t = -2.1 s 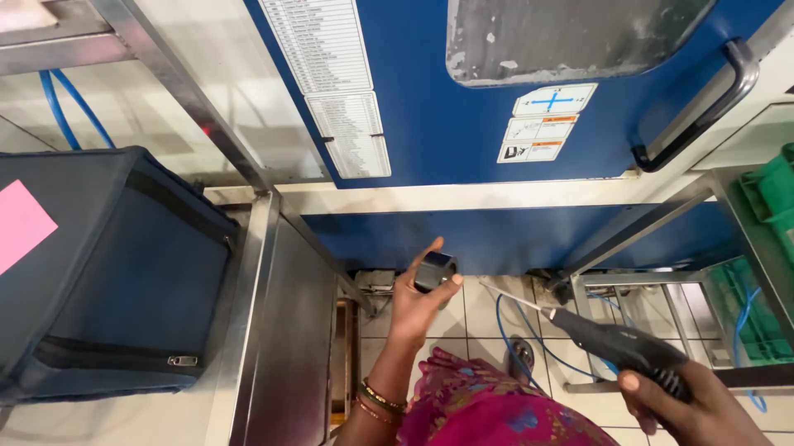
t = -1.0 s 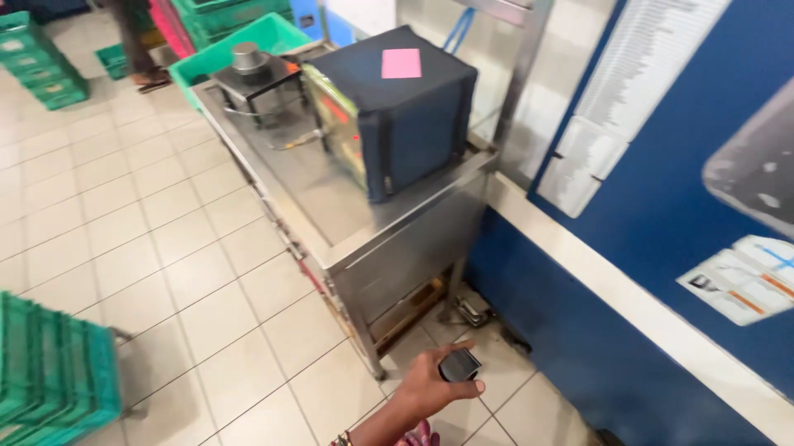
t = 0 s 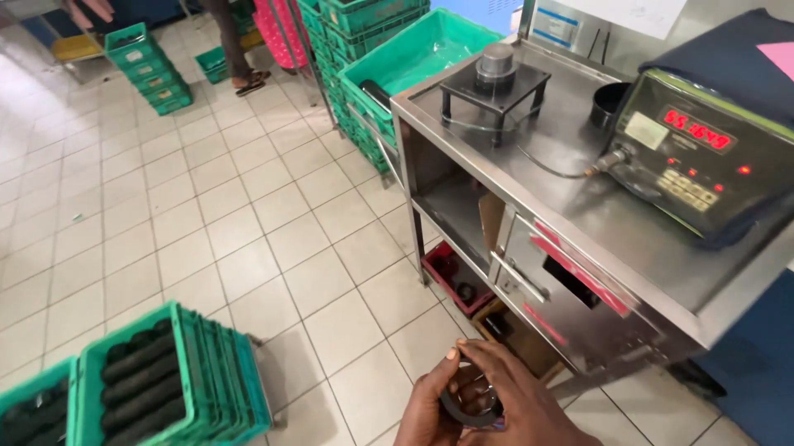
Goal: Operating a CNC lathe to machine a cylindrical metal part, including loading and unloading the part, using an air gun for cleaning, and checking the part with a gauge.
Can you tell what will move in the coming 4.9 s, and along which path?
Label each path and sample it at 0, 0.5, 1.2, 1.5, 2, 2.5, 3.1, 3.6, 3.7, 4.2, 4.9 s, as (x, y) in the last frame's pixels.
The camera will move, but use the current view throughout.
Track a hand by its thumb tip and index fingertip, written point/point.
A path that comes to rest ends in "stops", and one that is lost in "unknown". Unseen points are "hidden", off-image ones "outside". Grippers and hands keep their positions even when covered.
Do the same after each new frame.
black metal ring: (471, 391) (433, 223) (475, 34) (468, 37) (465, 41) (459, 37) (467, 37) (462, 26) (463, 26) outside (455, 17)
left hand: (451, 348)/(472, 354) (408, 202)/(438, 220) (442, 75)/(450, 92) (440, 76)/(444, 98) (437, 78)/(439, 98) (440, 73)/(443, 93) (440, 62)/(441, 84) (439, 63)/(443, 84) (439, 64)/(443, 84) outside (422, 28)/(439, 36)
right hand: (463, 438)/(466, 342) (406, 235)/(430, 187) (449, 50)/outside (447, 51)/(491, 7) (441, 47)/(487, 24) (434, 37)/(493, 15) (446, 43)/(498, 15) (432, 43)/outside (436, 42)/outside outside (426, 32)/outside

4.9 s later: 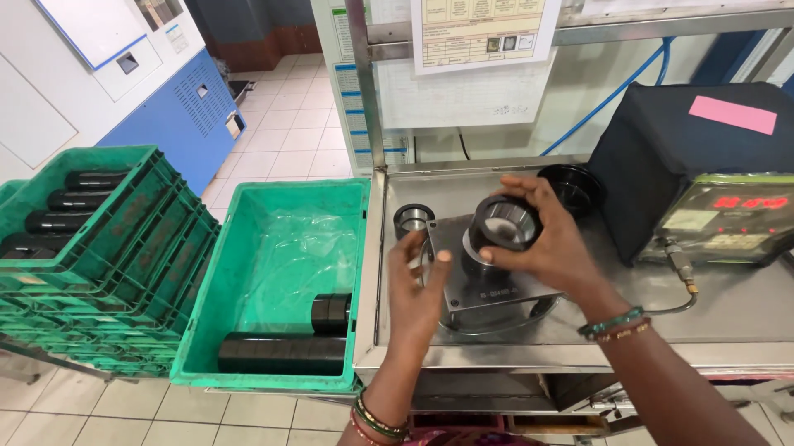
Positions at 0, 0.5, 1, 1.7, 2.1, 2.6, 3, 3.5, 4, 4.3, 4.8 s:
black metal ring: (505, 224) (487, 226) (481, 228) (473, 230) (479, 226) (485, 222) (486, 215) (305, 294) (333, 324) hidden hidden
left hand: (443, 253)/(435, 241) (443, 264)/(455, 274) (439, 263)/(452, 272) (435, 260)/(444, 265) (437, 257)/(452, 267) (442, 256)/(458, 264) (441, 261)/(427, 245) (327, 289)/(316, 287) (342, 304)/(331, 322) (318, 270)/(311, 264) outside
right hand: (482, 258)/(501, 184) (468, 255)/(482, 190) (454, 247)/(491, 199) (468, 251)/(472, 197) (472, 264)/(468, 194) (465, 251)/(482, 193) (462, 251)/(478, 183) (419, 352)/(409, 301) outside/(599, 424) outside outside

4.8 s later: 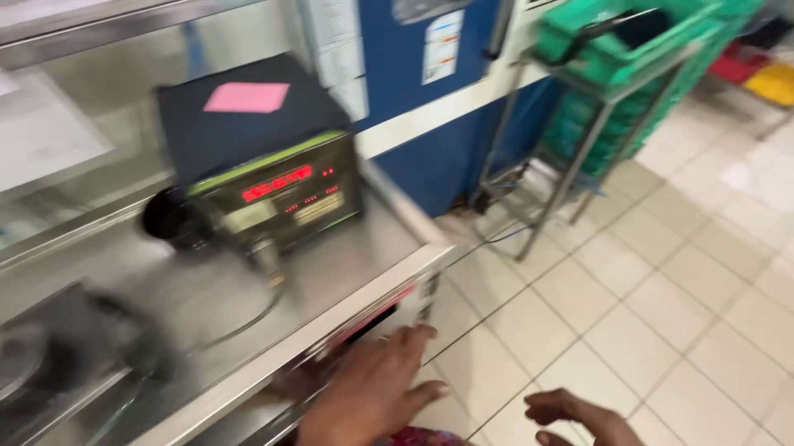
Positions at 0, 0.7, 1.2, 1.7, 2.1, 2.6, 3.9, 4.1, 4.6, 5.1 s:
black air gun with blue hose: (589, 35) (589, 35) (589, 35) (586, 52) (543, 12) (520, 9) (382, 33) (372, 37) (352, 60) (418, 99)
black metal ring: hidden hidden hidden (607, 96) (608, 84) (614, 51) hidden hidden (512, 30) (399, 36)
blue sliding lathe door with window: (422, 25) (422, 25) (422, 25) (422, 25) (422, 25) outside (266, 7) (254, 13) (224, 20) (261, 45)
left hand: (440, 371)/(426, 320) (667, 105)/(662, 101) (591, 73)/(583, 78) (583, 68)/(561, 73) (546, 28)/(539, 35) (523, 28)/(506, 22) (379, 50)/(365, 48) (370, 56)/(355, 54) (358, 83)/(332, 89) (430, 119)/(400, 125)
right hand: (537, 429)/(532, 396) (640, 285)/(624, 287) (653, 132)/(648, 124) (604, 103)/(604, 104) (617, 66)/(608, 81) (627, 39)/(617, 52) unknown

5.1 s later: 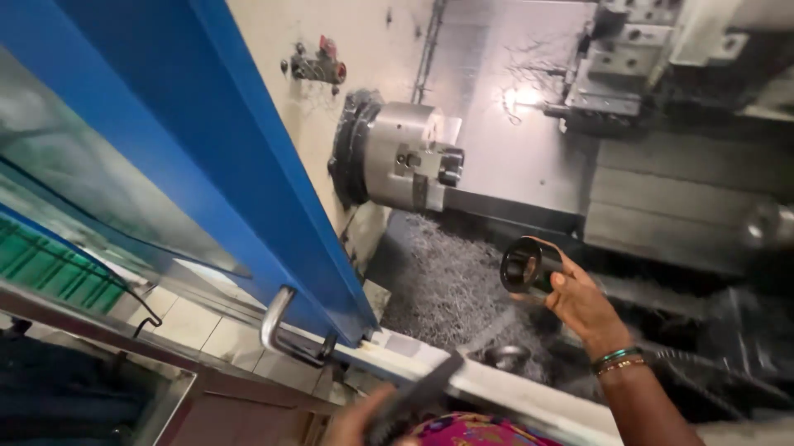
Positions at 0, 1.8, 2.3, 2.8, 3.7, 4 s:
black air gun with blue hose: (416, 399) hidden (472, 289) (497, 138) (512, 191) (486, 184)
black metal ring: (530, 265) (494, 103) (532, 118) (618, 217) (622, 226) (629, 238)
black metal ring: (452, 166) (470, 158) (503, 167) (595, 251) (603, 246) (606, 255)
right hand: (552, 276)/(527, 243) (528, 93)/(474, 109) (565, 109)/(513, 122) (661, 204)/(609, 202) (670, 215)/(604, 216) (677, 227)/(621, 221)

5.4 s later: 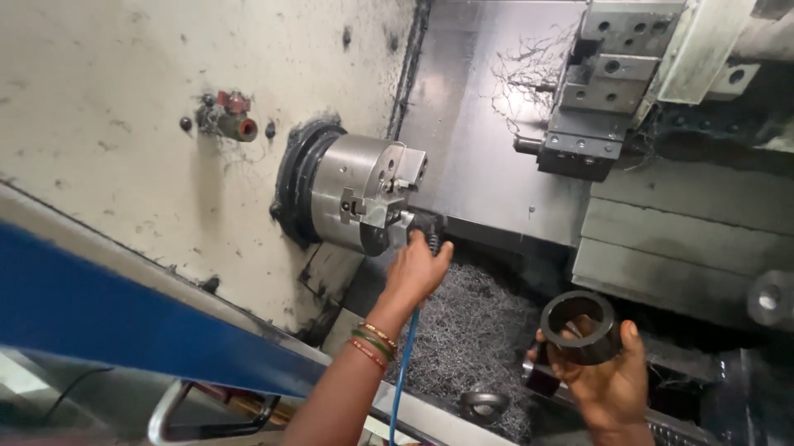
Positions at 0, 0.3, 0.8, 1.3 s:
black air gun with blue hose: (426, 232) (407, 292) (435, 322) (430, 300)
black metal ring: (581, 327) (584, 336) (557, 329) (568, 333)
left hand: (450, 250)/(426, 255) (430, 313)/(408, 315) (453, 358)/(424, 340) (443, 332)/(418, 317)
right hand: (632, 323)/(564, 310) (634, 330)/(566, 320) (601, 320)/(545, 333) (613, 324)/(555, 319)

